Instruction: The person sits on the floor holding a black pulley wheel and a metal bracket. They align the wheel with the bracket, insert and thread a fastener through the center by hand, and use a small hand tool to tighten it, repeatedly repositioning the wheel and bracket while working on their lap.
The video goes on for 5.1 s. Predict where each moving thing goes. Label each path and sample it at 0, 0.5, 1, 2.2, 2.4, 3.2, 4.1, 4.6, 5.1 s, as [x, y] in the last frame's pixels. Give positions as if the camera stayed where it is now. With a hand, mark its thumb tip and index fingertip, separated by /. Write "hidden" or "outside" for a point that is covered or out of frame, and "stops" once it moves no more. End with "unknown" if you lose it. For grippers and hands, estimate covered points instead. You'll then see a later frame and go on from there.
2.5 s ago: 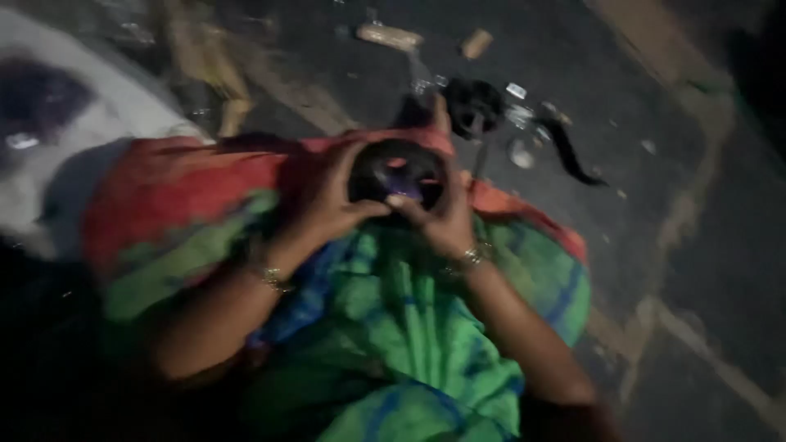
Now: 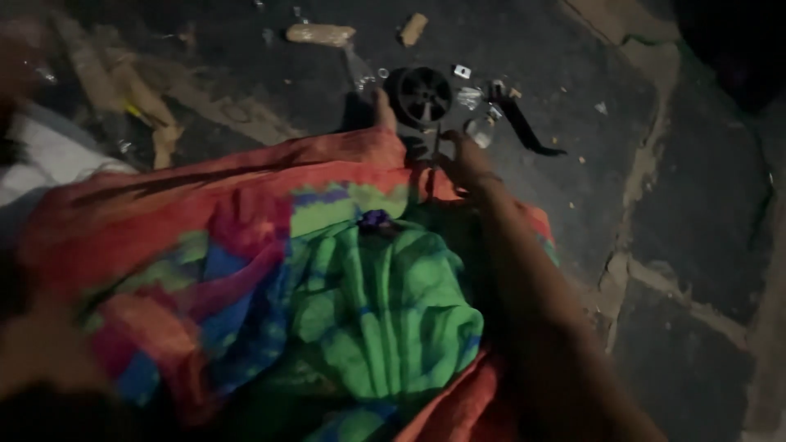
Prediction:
black spoked wheel: [424, 95] [424, 95] [403, 83] [270, 110] [269, 115] [281, 120] [296, 114] [325, 125] [352, 115]
bent black slotted bracket: [521, 125] [521, 125] [521, 125] [521, 125] [521, 125] [521, 125] [500, 121] [481, 143] [466, 189]
pink-handled pliers: hidden hidden hidden [385, 214] [387, 200] [349, 185] [368, 198] stops
left hand: [252, 61]/outside [308, 172]/[311, 146] [311, 143]/[312, 128] [228, 112]/[244, 102] [228, 114]/[242, 98] [234, 118]/[244, 104] [259, 130]/[260, 103] [289, 143]/[301, 120] [315, 154]/[343, 147]
right hand: [436, 156]/[445, 133] [418, 145]/[422, 127] [428, 113]/[430, 102] [408, 212]/[391, 216] [425, 220]/[422, 212] [369, 215]/[365, 210] [506, 143]/[511, 145] [497, 168]/[486, 175] [497, 201]/[482, 206]

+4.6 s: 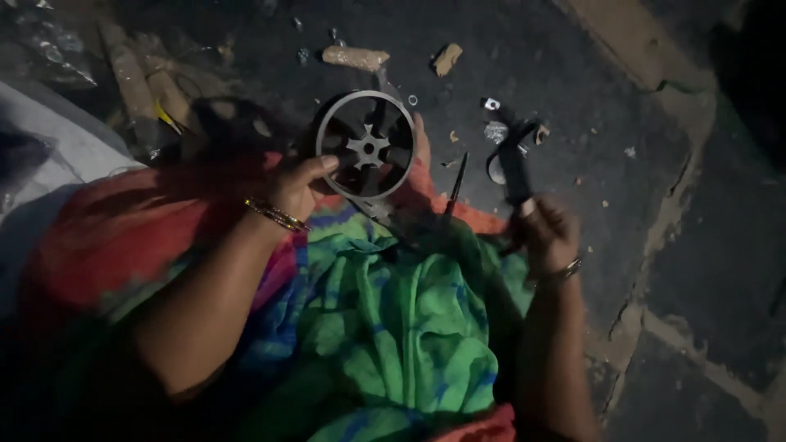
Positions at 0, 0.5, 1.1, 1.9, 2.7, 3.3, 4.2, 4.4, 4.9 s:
black spoked wheel: [366, 146] [396, 139] [422, 185] [421, 202] [415, 281] [406, 242] [416, 226] [413, 223] [373, 219]
bent black slotted bracket: [516, 178] [499, 222] [493, 229] [505, 225] [486, 245] [473, 167] [457, 150] [442, 149] [415, 130]
left hand: [329, 159]/[343, 139] [353, 173]/[382, 169] [385, 217]/[407, 211] [404, 243]/[425, 238] [404, 277]/[410, 247] [375, 226]/[389, 195] [406, 228]/[398, 176] [401, 220]/[392, 180] [364, 207]/[371, 184]
right hand: [528, 202]/[516, 208] [526, 235]/[510, 239] [516, 230]/[516, 232] [516, 225]/[524, 243] [504, 243]/[480, 242] [468, 201]/[472, 180] [455, 220]/[437, 195] [448, 209]/[432, 193] [406, 216]/[391, 178]

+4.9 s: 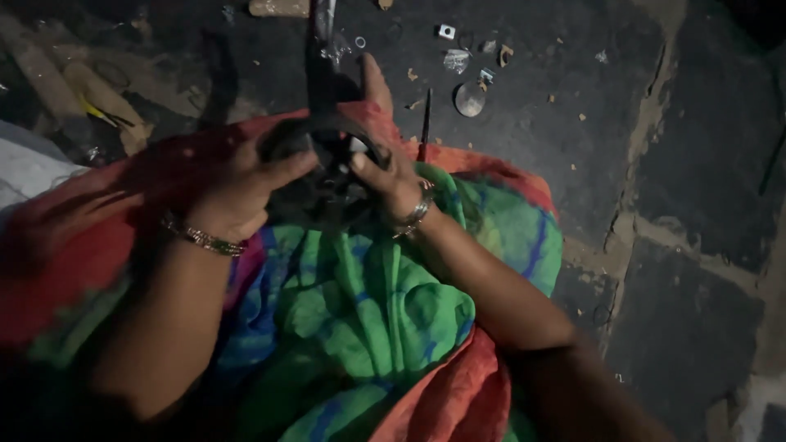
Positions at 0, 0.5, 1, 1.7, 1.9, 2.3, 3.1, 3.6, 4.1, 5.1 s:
black spoked wheel: [324, 172] [275, 159] [280, 152] [262, 126] [258, 127] [311, 140] [316, 147] [310, 146] [295, 146] [311, 115]
bent black slotted bracket: [322, 52] [257, 49] [228, 37] [216, 30] [205, 36] [255, 47] [266, 51] [254, 55] [229, 56] [234, 30]
small silver washer: [360, 42] [360, 42] hidden hidden hidden [363, 163] [335, 157] [317, 152] [304, 152] [331, 137]
left hand: [308, 159]/[315, 135] [246, 167]/[251, 142] [258, 169]/[260, 134] [237, 146]/[244, 130] [238, 146]/[243, 115] [295, 153]/[294, 115] [296, 144]/[306, 127] [285, 140]/[290, 118] [271, 144]/[280, 129] [311, 145]/[283, 97]
right hand: [357, 161]/[338, 126] [475, 64]/[467, 53] [362, 91]/[357, 60] [346, 208]/[354, 172] [349, 224]/[347, 206] [371, 160]/[371, 154] [334, 153]/[342, 140] [404, 120]/[399, 111] [363, 96]/[373, 95] [450, 117]/[449, 104]

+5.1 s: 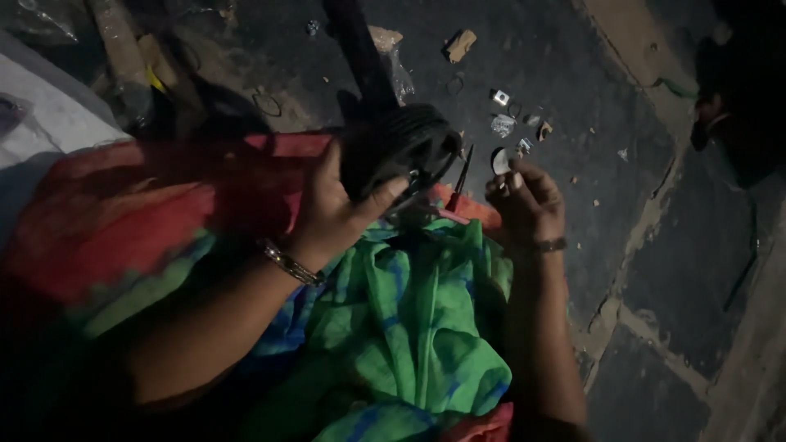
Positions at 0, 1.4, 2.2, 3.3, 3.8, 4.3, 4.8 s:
black spoked wheel: [405, 153] [406, 162] [422, 164] [402, 165] [414, 152] [434, 162] [414, 135]
bent black slotted bracket: [362, 59] [368, 79] [408, 34] [391, 23] outside [432, 7] outside
small silver washer: [414, 177] hidden hidden hidden hidden hidden [428, 141]
left hand: [399, 183]/[382, 128] [415, 184]/[391, 159] [430, 166]/[416, 127] [407, 178]/[394, 133] [423, 161]/[412, 117] [441, 175]/[420, 125] [425, 137]/[397, 113]
right hand: [515, 179]/[516, 166] [520, 199]/[512, 188] unknown

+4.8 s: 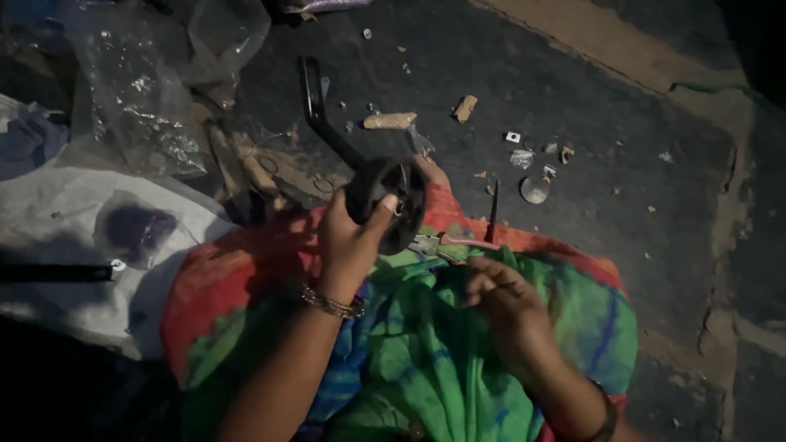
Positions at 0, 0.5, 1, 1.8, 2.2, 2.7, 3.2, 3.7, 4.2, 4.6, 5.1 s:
black spoked wheel: [388, 204] [402, 223] [396, 180] [428, 240] [442, 242] [433, 260] [438, 279] [432, 283] [433, 284] [436, 292] [395, 244]
bent black slotted bracket: [319, 120] [370, 153] [327, 147] [329, 178] [329, 163] [335, 190] [356, 205] [346, 204] [349, 205] [371, 228] [345, 177]
small silver washer: [400, 205] [402, 222] [398, 175] [435, 241] [452, 246] [440, 262] [446, 281] [441, 286] [444, 289] [439, 292] [396, 244]
thin metal pin: hidden hidden hidden [455, 265] [458, 262] [453, 276] [458, 285] hidden hidden hidden hidden
left hand: [393, 203]/[373, 191] [369, 206]/[381, 199] [366, 172]/[374, 165] [405, 251]/[407, 238] [428, 263]/[430, 251] [410, 275]/[405, 254] [417, 286]/[414, 261] [419, 299]/[414, 284] [427, 300]/[420, 284] [419, 295]/[421, 286] [367, 249]/[374, 237]
right hand: [493, 278]/[479, 263] [508, 275]/[505, 251] [500, 262]/[495, 249] [465, 279]/[477, 277] [465, 275]/[475, 279] [461, 293]/[464, 288] [466, 321]/[460, 304] [460, 317]/[460, 307] [461, 315]/[463, 305] [467, 294]/[477, 289] [545, 263]/[545, 255]

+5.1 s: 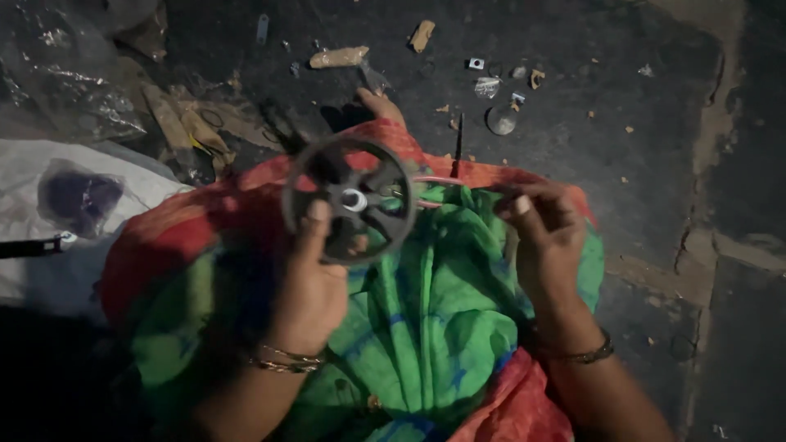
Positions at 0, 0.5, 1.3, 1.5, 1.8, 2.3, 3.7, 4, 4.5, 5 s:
black spoked wheel: [351, 199] [347, 186] [355, 194] [356, 195] [357, 198] [367, 200] [376, 204] [376, 207] stops
bent black slotted bracket: [282, 125] [282, 109] [292, 118] [286, 119] [280, 124] [284, 128] [301, 137] [304, 139] [308, 147] [311, 147]
small silver washer: [352, 199] [350, 187] [358, 195] [361, 196] [360, 199] [372, 201] [381, 205] stops
left hand: [318, 207]/[329, 193] [316, 193]/[321, 178] [331, 198]/[340, 185] [334, 200]/[340, 189] [334, 208]/[339, 188] [350, 216]/[358, 208] [353, 220]/[358, 203] [360, 220]/[364, 204] stops
right hand: [521, 206]/[520, 197] [396, 223]/[401, 221] [401, 220]/[405, 209] [446, 192]/[447, 189] [398, 232]/[399, 219] [391, 232]/[400, 230] [399, 233]/[394, 213] [394, 227]/[399, 218] [401, 243]/[385, 212] [400, 246]/[389, 214]

